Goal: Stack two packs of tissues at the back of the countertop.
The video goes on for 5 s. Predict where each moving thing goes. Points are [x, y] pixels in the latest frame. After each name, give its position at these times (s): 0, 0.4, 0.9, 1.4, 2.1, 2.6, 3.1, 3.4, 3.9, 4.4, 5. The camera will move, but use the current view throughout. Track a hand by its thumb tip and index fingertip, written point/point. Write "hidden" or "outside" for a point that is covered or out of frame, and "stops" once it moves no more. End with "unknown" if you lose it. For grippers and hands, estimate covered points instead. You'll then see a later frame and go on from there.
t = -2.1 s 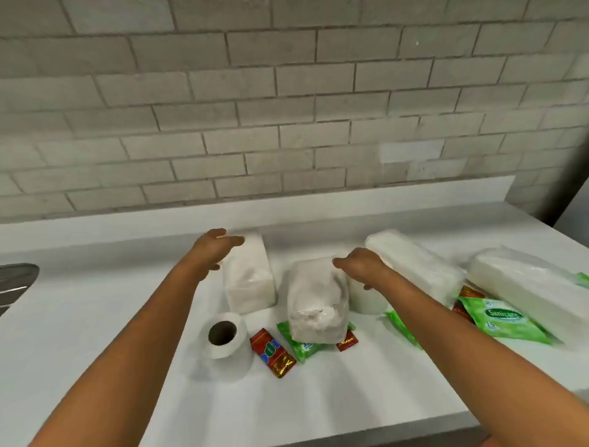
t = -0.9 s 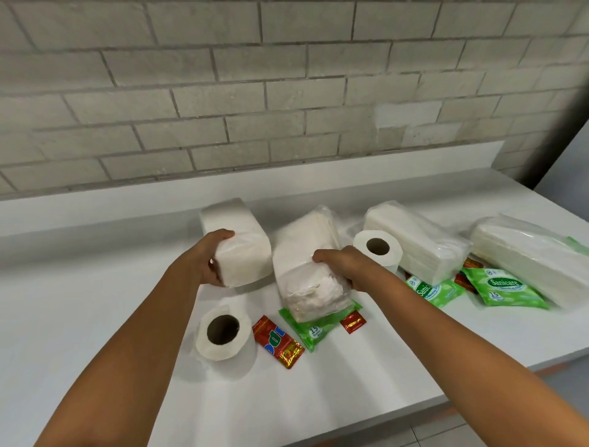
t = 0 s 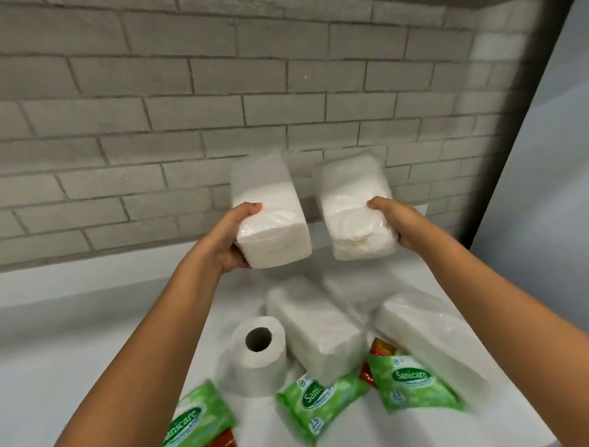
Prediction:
white tissue pack in clear wrap: [270, 210] [376, 209] [389, 243] [386, 247] [384, 262] stops
crumpled white tissue pack in clear wrap: [355, 206] [425, 217] [436, 252] [421, 252] [433, 252] stops
white tissue pack in clear wrap: [315, 327] [315, 327] [315, 327] [315, 327] [315, 327] [319, 324] [316, 323] [318, 323] [319, 318] [341, 266] [379, 218]
large white tissue pack in clear wrap: [434, 343] [434, 343] [434, 343] [434, 343] [434, 343] [442, 343] [440, 348] [439, 348] [436, 347] [444, 273] [456, 225]
left hand: [267, 208]/[271, 218] [370, 211]/[369, 220] [387, 242]/[383, 252] [386, 251]/[382, 258] [324, 255]/[300, 251] [324, 311]/[275, 304] [331, 322]/[299, 328] [340, 321]/[304, 323] [331, 313]/[303, 313] [347, 268]/[342, 263] [390, 217]/[376, 214]
right hand: [369, 204]/[368, 211] [436, 215]/[436, 220] [444, 245]/[443, 253] [433, 241]/[436, 252] [420, 271]/[416, 269] [449, 340]/[446, 335] [443, 347]/[446, 346] [437, 346]/[444, 343] [428, 330]/[435, 332] [454, 263]/[448, 269] [460, 215]/[456, 220]

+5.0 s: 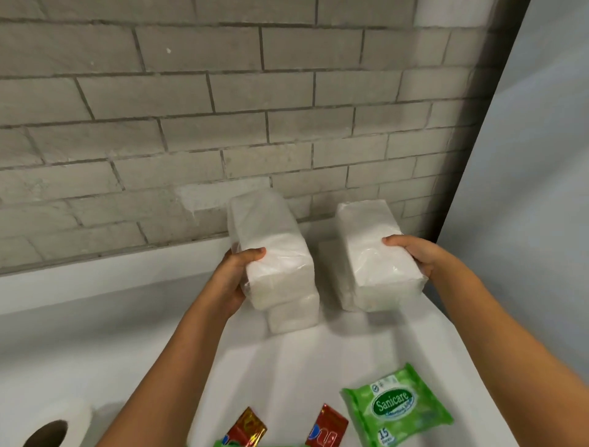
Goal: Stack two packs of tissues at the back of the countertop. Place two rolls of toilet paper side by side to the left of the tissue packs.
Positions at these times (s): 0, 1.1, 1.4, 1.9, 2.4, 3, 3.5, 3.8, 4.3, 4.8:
white tissue pack in clear wrap: [271, 247] [286, 251] stops
large white tissue pack in clear wrap: [377, 253] [354, 250] [360, 247] stops
white toilet paper roll: hidden hidden hidden hidden outside outside outside outside [91, 325] [138, 306]
white toilet paper roll: [53, 431] [53, 431] [53, 431] [53, 431] [53, 431] [65, 442] [58, 421] [112, 357] [188, 299] [207, 289]
left hand: [268, 253]/[267, 241] [282, 248]/[272, 252] [279, 237]/[263, 246] [217, 268]/[207, 261] outside outside outside outside [110, 336]/[49, 304] [156, 314]/[109, 290]
right hand: [380, 242]/[377, 248] [355, 223]/[359, 240] [374, 216]/[378, 227] [300, 207]/[303, 193] [94, 408]/[107, 355] outside/[59, 399] outside/[56, 381] [81, 385]/[121, 322] [165, 303]/[204, 268] [187, 296]/[222, 266]

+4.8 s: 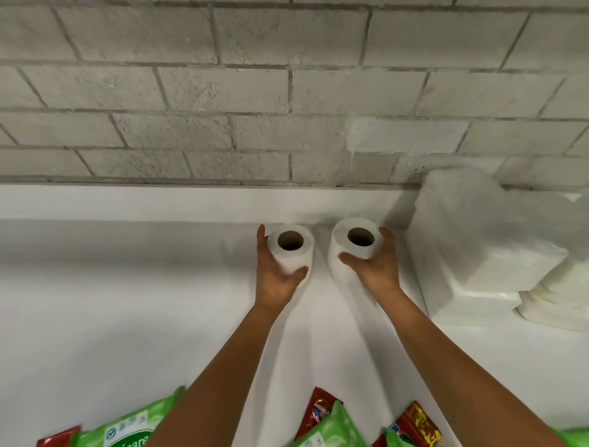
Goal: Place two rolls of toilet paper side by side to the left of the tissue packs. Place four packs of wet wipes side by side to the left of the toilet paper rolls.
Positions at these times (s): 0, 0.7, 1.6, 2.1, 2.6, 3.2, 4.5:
green Sanicare wet wipes pack: [329, 433] [329, 433] [319, 438] [312, 436] [218, 360] [119, 296] [143, 275]
green Sanicare wet wipes pack: [400, 441] [400, 441] [416, 443] [412, 434] [339, 358] [236, 291] [223, 264]
left hand: [314, 269]/[264, 228] [294, 327]/[277, 295] outside/[335, 427] outside/[310, 423] [201, 431]/[187, 340] [88, 332]/[111, 271] [146, 360]/[163, 311]
right hand: [341, 254]/[379, 227] [355, 286]/[368, 256] outside/[439, 442] outside/[440, 442] [327, 440]/[338, 351] [210, 333]/[220, 279] [216, 306]/[227, 271]

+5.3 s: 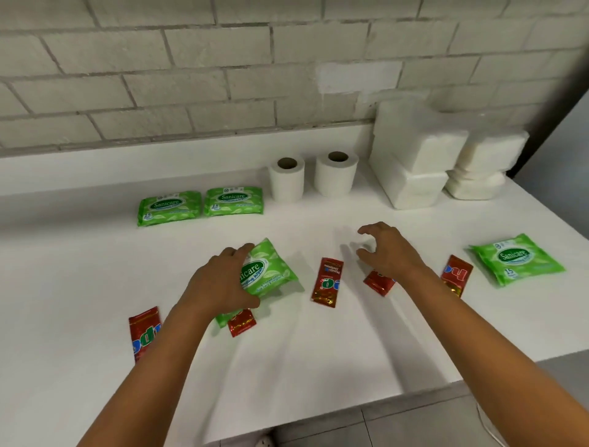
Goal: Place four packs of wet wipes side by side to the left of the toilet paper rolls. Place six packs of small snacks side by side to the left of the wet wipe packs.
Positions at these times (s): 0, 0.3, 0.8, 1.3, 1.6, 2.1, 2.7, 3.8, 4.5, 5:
green Sanicare wet wipes pack: [255, 277] [323, 265] [360, 269] [363, 266] [348, 259] [235, 244] [130, 220] [164, 200] stops
green Sanicare wet wipes pack: [514, 258] [514, 258] [508, 260] [517, 260] [498, 230] [344, 201] [239, 196] [225, 192] [230, 193] [230, 193]
red and gold snack packet: [241, 322] [241, 322] [241, 322] [241, 322] [241, 322] [241, 322] [241, 322] [241, 322] [241, 322] [233, 302]
left hand: [260, 301]/[253, 239] [329, 289]/[326, 227] [365, 292]/[364, 230] [370, 290]/[367, 227] [355, 284]/[350, 220] [236, 268]/[223, 205] [126, 241]/[128, 189] [161, 208]/[166, 171] [172, 293]/[168, 277] [167, 333]/[155, 317]
right hand: [358, 248]/[359, 229] [466, 264]/[461, 235] [527, 277]/[500, 237] [518, 283]/[509, 242] [488, 253]/[496, 206] [336, 230]/[331, 175] [236, 215]/[230, 176] [218, 198]/[214, 166] [237, 278]/[245, 266] [235, 305]/[246, 291]

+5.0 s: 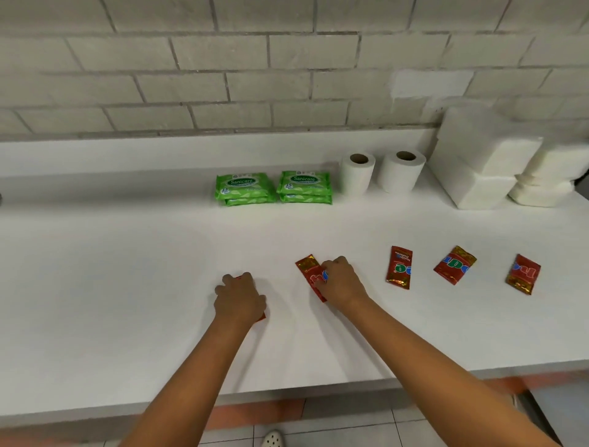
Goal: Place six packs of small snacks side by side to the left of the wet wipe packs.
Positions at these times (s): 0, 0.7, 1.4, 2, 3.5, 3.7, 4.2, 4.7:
red and gold snack packet: [250, 300] [249, 291] [156, 224] [144, 197] [162, 200] stops
red and gold snack packet: [315, 277] [313, 278] [212, 217] [185, 202] [191, 200] stops
red and gold snack packet: [399, 266] [399, 266] [399, 266] [399, 266] [399, 266] [399, 266] [403, 265] [402, 246]
red and gold snack packet: [456, 264] [456, 264] [456, 264] [456, 264] [456, 264] [456, 264] [455, 260] [446, 253]
left hand: [261, 295]/[247, 283] [246, 299]/[251, 278] [152, 231]/[151, 213] [142, 203]/[142, 189] [321, 207]/[325, 196] [374, 229]/[374, 218] [410, 267]/[391, 252] [393, 253]/[397, 251]
right hand: [317, 279]/[323, 269] [324, 284]/[324, 282] [214, 229]/[210, 216] [184, 214]/[185, 199] [386, 219]/[388, 211] [444, 248]/[445, 250] [453, 264]/[470, 262] [447, 263]/[452, 254]

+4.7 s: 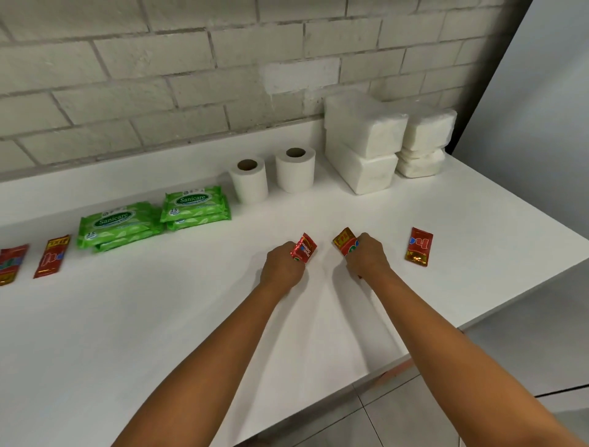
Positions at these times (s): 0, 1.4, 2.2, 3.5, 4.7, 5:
red and gold snack packet: [302, 251] outside outside hidden hidden outside
red and gold snack packet: [348, 244] outside outside hidden hidden outside
red and gold snack packet: [419, 246] [419, 246] [419, 246] [419, 246] [340, 202] [218, 202]
left hand: [294, 260]/[299, 256] outside outside [271, 229]/[275, 216] [282, 236]/[279, 221] [180, 245]/[179, 228]
right hand: [350, 255]/[355, 244] outside outside [361, 226]/[366, 219] [343, 206]/[336, 200] [221, 212]/[209, 203]

